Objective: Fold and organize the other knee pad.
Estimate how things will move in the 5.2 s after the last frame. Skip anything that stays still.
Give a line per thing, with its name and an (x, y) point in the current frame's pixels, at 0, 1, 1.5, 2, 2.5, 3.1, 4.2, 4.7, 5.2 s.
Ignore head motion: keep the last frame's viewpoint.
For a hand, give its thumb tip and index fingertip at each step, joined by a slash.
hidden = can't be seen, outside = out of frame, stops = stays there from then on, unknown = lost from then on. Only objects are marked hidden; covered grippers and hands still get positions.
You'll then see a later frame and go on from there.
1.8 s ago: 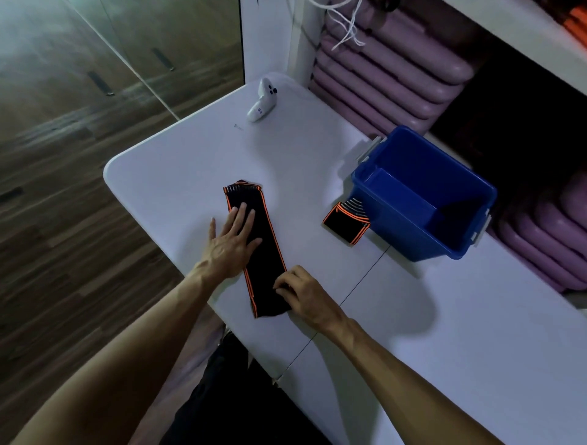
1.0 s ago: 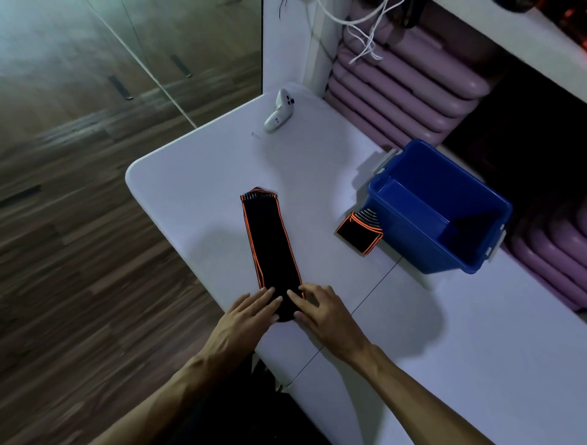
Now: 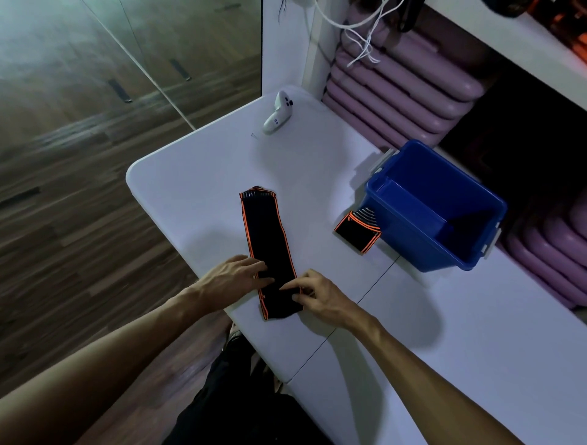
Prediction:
black knee pad with orange trim: (270, 254) (268, 251) (267, 252) (266, 250) (263, 237) (264, 236) (261, 236) (260, 230) (257, 226)
left hand: (247, 288)/(272, 279) (269, 292)/(263, 285) (267, 292)/(264, 283) (272, 314)/(266, 296) (264, 265)/(259, 258) (262, 290)/(261, 265) (256, 233)/(254, 212) (243, 225)/(250, 221) (255, 266)/(254, 236)
right hand: (295, 293)/(281, 287) (293, 283)/(281, 277) (293, 294)/(286, 282) (294, 301)/(286, 281) (282, 263)/(280, 256) (282, 273)/(282, 255) (278, 260)/(271, 245) (276, 240)/(269, 232) (269, 231)/(270, 227)

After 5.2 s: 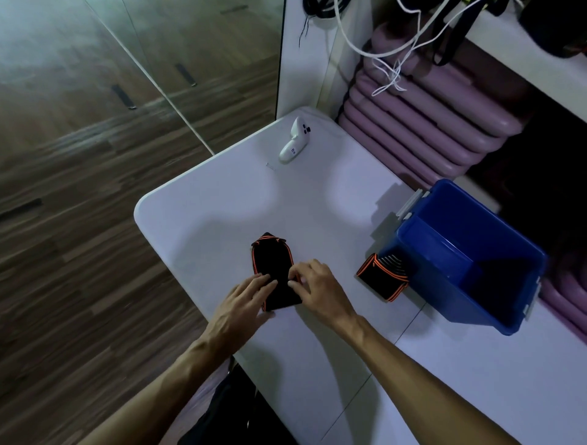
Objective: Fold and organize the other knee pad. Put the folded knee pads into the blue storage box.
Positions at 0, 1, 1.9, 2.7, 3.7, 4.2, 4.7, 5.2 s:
black knee pad with orange trim: (275, 272) (275, 259) (406, 262) (426, 231) (426, 237) stops
black knee pad with orange trim: (383, 276) (383, 276) (383, 276) (383, 276) (383, 276) (392, 294) (471, 279) (458, 259)
left hand: (273, 318)/(272, 283) (265, 261)/(257, 256) (406, 248)/(410, 240) (425, 208)/(435, 187) (365, 266)/(389, 244) (380, 300)/(391, 280) (442, 217)/(445, 203) (445, 221)/(442, 203)
right hand: (289, 281)/(290, 275) (283, 254)/(287, 245) (415, 266)/(428, 248) (431, 235)/(439, 229) (443, 283)/(442, 275) (376, 303)/(397, 283) (467, 294)/(503, 270) (457, 271)/(476, 250)

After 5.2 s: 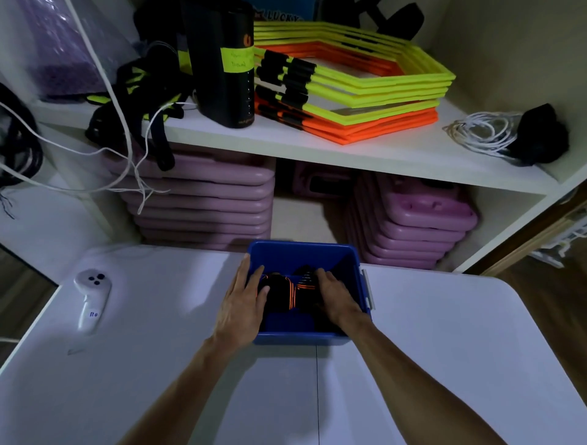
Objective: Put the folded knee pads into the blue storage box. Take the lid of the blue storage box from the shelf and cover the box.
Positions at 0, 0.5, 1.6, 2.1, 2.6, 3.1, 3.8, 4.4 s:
blue box lid with black handle: hidden hidden hidden hidden outside (416, 117) (304, 288) (300, 289)
right hand: (314, 305)/(312, 278) (314, 295)/(329, 248) unknown

